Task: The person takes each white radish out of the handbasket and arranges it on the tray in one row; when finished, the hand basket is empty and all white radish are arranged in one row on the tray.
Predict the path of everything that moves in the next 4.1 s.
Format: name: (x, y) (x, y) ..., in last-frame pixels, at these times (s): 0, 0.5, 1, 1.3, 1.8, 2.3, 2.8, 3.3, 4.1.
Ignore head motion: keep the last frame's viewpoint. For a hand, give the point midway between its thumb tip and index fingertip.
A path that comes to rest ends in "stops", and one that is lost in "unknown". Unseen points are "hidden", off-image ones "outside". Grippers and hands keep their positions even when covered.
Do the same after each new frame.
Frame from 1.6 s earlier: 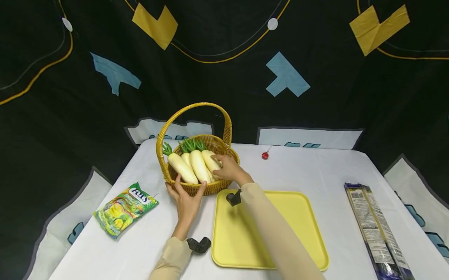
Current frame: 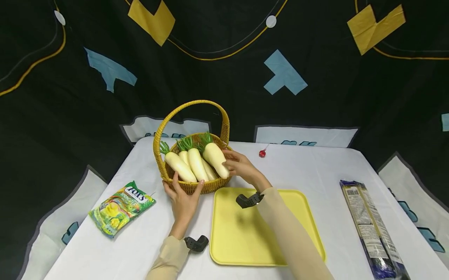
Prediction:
white radish with green top: (215, 159) (236, 180) (233, 218) (229, 226) stops
right hand: (218, 157) (238, 179) (235, 213) (229, 220) (221, 220) (223, 219) (229, 205) (229, 176) (201, 155)

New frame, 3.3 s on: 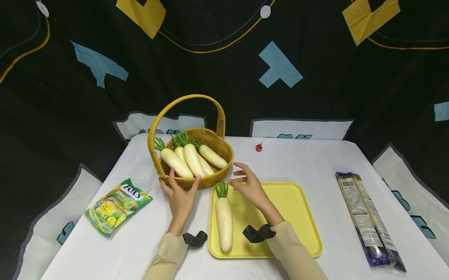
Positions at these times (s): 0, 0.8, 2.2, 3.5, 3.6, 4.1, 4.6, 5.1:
white radish with green top: (193, 159) (193, 159) (194, 158) (194, 158) (195, 156) (210, 154) (238, 185) (244, 214)
right hand: (226, 171) (197, 151) (188, 156) (191, 154) (192, 153) (210, 150) (238, 179) (242, 207)

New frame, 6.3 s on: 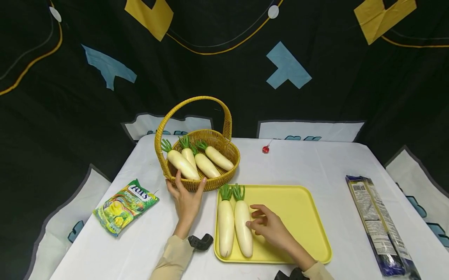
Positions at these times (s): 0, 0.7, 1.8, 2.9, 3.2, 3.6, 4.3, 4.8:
white radish with green top: (182, 164) (182, 164) (182, 164) (181, 164) (181, 164) (187, 159) (218, 153) (249, 171)
right hand: (243, 212) (245, 176) (188, 157) (182, 168) (183, 167) (188, 159) (220, 155) (250, 173)

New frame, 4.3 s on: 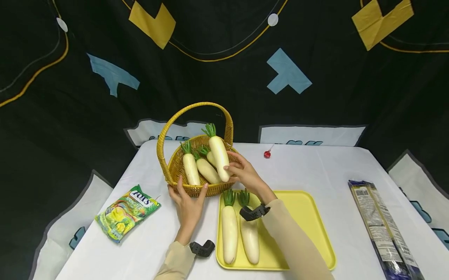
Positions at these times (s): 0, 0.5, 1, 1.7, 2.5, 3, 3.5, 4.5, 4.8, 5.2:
white radish with green top: (220, 157) (251, 175) (265, 207) (265, 226) (261, 229) (257, 209) stops
right hand: (221, 159) (252, 177) (264, 208) (263, 224) (261, 223) (261, 198) (239, 167) (187, 166) stops

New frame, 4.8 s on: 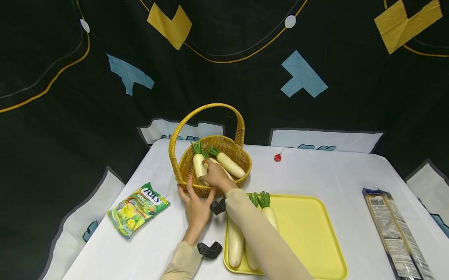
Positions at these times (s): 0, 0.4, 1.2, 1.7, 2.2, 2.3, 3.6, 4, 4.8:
white radish with green top: (200, 167) (200, 167) (200, 167) (200, 166) (201, 160) (201, 159) (266, 180) (286, 212) (290, 236)
right hand: (196, 168) (195, 167) (196, 167) (197, 164) (201, 158) (202, 157) (264, 175) (281, 205) (282, 227)

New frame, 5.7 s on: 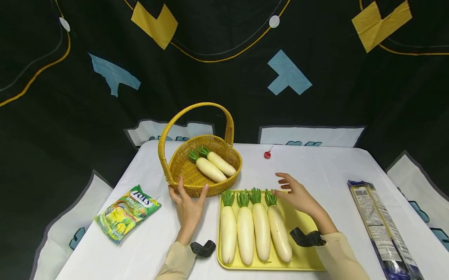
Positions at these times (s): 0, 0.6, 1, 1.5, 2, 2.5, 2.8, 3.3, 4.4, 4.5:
white radish with green top: (210, 170) (210, 170) (210, 170) (208, 168) (206, 168) (206, 168) (206, 169) (204, 169) (220, 174) (225, 177)
right hand: (268, 181) (230, 154) (209, 159) (204, 166) (202, 170) (202, 170) (201, 170) (201, 167) (221, 174) (226, 177)

